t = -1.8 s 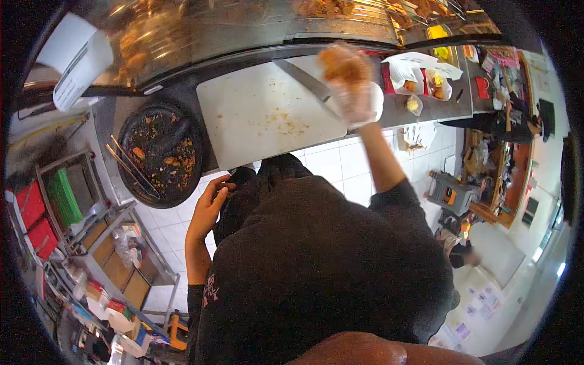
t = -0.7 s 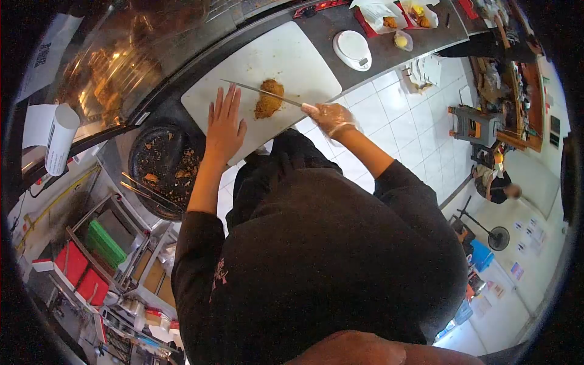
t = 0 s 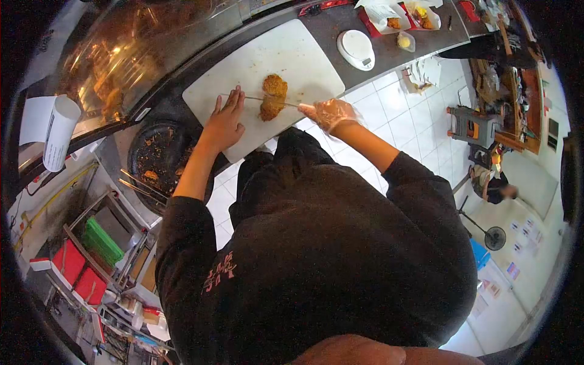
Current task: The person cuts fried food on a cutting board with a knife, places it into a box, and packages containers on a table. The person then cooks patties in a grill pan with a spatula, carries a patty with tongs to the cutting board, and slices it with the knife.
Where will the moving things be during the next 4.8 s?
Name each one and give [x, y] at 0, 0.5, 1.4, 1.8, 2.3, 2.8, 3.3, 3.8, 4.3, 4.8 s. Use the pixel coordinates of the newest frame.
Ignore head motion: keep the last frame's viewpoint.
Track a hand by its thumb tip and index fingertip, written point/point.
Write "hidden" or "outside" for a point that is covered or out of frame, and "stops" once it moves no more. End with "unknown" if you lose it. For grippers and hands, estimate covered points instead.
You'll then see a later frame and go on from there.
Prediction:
white-handled kitchen knife: [274, 101] [268, 115] [284, 84] [292, 78] [262, 63] stops
left hand: [239, 122]/[242, 91] [239, 136]/[241, 104] [241, 105]/[246, 73] [257, 99]/[244, 72] [236, 259]/[213, 261] [244, 307]/[245, 308] outside [200, 362]/[198, 364] [198, 364]/outside [183, 363]/[184, 364]
right hand: [301, 113]/[316, 114] [295, 124]/[316, 129] [306, 94]/[321, 96] [316, 86]/[323, 82] [203, 156]/[194, 153] [197, 288]/[196, 284] [147, 288]/[144, 282] [144, 320]/[143, 316] [70, 296]/[69, 293] [64, 277]/[64, 275]

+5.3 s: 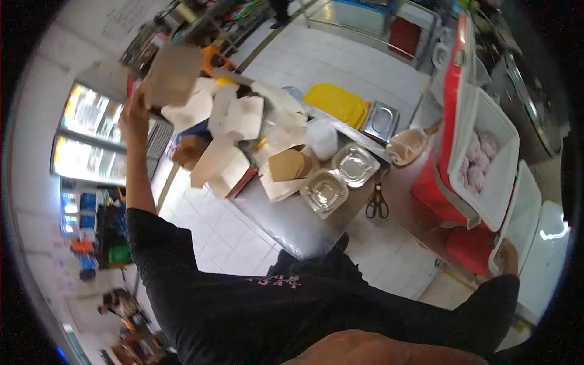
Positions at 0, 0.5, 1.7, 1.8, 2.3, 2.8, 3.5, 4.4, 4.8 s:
paper takeout box: [172, 75] [314, 301] outside outside outside outside outside outside hidden
white rice portion: hidden [303, 339] outside outside outside hidden hidden hidden hidden
left hand: [140, 98]/[142, 85] [285, 304]/[301, 300] outside outside outside outside outside [168, 346]/[181, 350] [179, 260]/[184, 256]
right hand: [507, 222]/[514, 214] [309, 334]/[326, 321] outside outside outside outside outside [212, 364]/[213, 364] outside

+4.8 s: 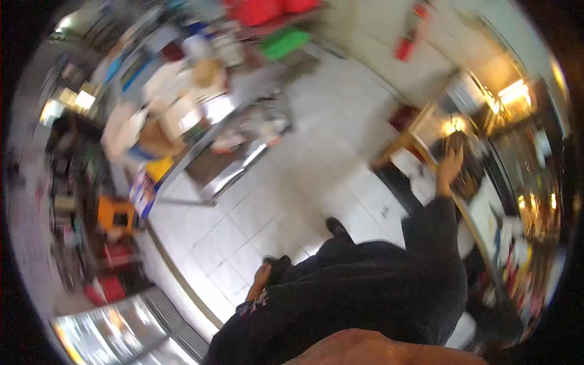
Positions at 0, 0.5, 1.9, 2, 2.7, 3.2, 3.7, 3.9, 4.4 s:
small metal tongs: hidden hidden hidden hidden [165, 6] outside outside outside outside
right hand: [451, 150]/[458, 143] [197, 258]/[210, 264] [108, 135]/[111, 138] [108, 118]/[111, 120] [146, 51]/[148, 53] [157, 9]/[160, 10] outside outside outside

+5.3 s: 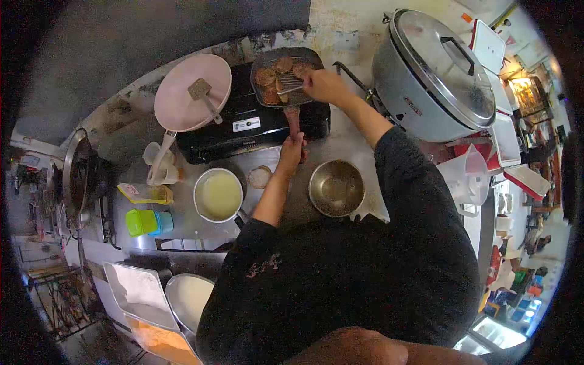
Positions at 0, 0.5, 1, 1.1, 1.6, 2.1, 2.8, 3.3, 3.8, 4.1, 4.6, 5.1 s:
small metal tongs: [293, 88] [293, 79] [288, 88] [286, 90] [302, 70] [317, 75] [312, 64] [316, 61] [305, 66] [298, 56] [284, 52] [284, 43]
round brown patty: [282, 92] [275, 95] [269, 94] [270, 96] [296, 70] [294, 91] stops
round brown patty: [284, 65] [284, 65] [284, 65] [284, 65] [284, 65] [284, 65] [284, 65] [284, 65] [284, 65] [284, 65] [271, 61] [277, 55]
right hand: [307, 81]/[311, 80] [303, 78]/[309, 77] [302, 84]/[308, 89] [298, 91]/[303, 93] [317, 77]/[317, 71] [329, 72]/[336, 71] [323, 65]/[330, 69] [320, 72]/[321, 67] [313, 62]/[320, 59] [309, 46]/[317, 47] [296, 49]/[302, 49] [294, 48]/[292, 42]

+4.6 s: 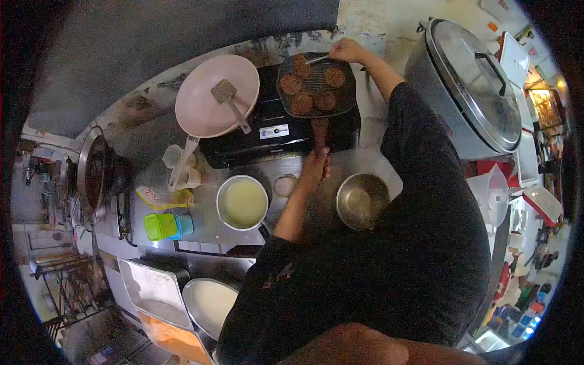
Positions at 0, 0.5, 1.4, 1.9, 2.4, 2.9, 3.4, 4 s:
small metal tongs: [318, 59] [320, 51] [307, 82] [312, 78] [312, 75] [312, 72] [329, 66] [319, 69]
round brown patty: [291, 84] [291, 84] [291, 84] [290, 75] [291, 75] [303, 67] [304, 70] [295, 71]
round brown patty: [301, 66] [309, 61] [311, 73] stops
right hand: [328, 55]/[333, 55] [328, 55]/[326, 48] [320, 89]/[311, 82] [321, 81]/[316, 74] [304, 100]/[306, 98] [321, 90]/[322, 93] [337, 65]/[343, 69] [321, 65]/[331, 71]

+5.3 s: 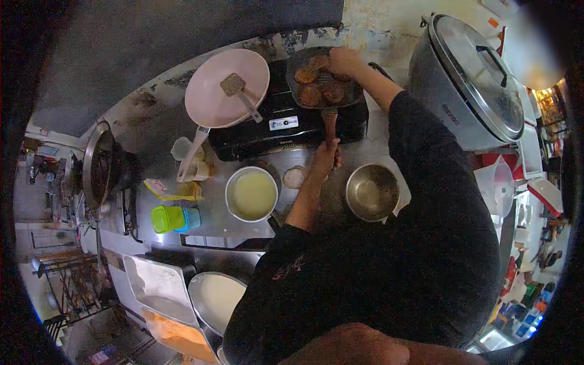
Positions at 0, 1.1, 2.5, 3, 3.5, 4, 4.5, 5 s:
small metal tongs: hidden [323, 79] [317, 92] [318, 75] [337, 73] [374, 166] [353, 82] [327, 67]
round brown patty: [310, 95] [305, 96] [303, 85] [318, 67] [309, 87] stops
left hand: [338, 141]/[339, 146] [335, 139]/[337, 145] [337, 137]/[337, 147] [338, 141]/[340, 144] [339, 139]/[338, 149] [326, 164]/[317, 154] [323, 198]/[318, 190] [321, 204]/[317, 197]
right hand: [325, 62]/[333, 58] [330, 71]/[338, 76] [324, 90]/[323, 95] [329, 88]/[326, 81] [353, 72]/[355, 71] [387, 176]/[390, 170] [367, 91]/[370, 93] [326, 66]/[339, 65]

